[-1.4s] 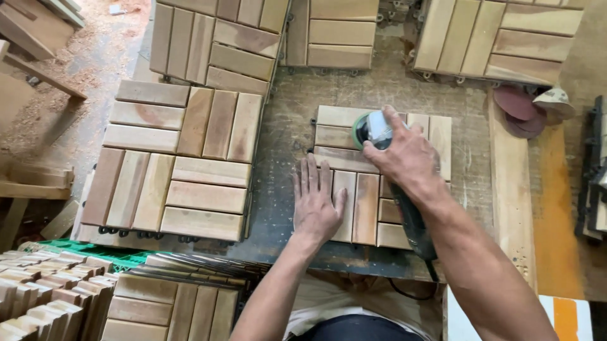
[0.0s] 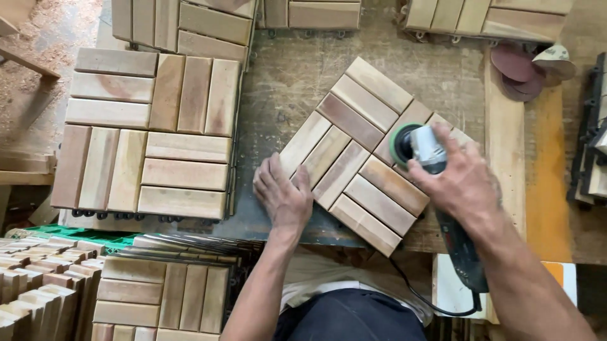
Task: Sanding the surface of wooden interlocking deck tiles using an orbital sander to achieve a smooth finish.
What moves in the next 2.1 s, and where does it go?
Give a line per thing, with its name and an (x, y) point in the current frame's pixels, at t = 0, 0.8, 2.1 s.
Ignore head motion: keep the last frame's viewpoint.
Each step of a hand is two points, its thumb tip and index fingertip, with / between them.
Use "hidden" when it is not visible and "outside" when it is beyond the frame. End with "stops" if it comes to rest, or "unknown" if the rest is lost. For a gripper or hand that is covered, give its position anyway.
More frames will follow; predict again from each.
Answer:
corded sander with green pad: (446, 201) (423, 166) (428, 209)
left hand: (302, 167)/(276, 155) (348, 254)/(315, 236) (346, 109)/(315, 103)
right hand: (408, 169)/(433, 128) (385, 128)/(408, 87) (391, 181)/(413, 141)

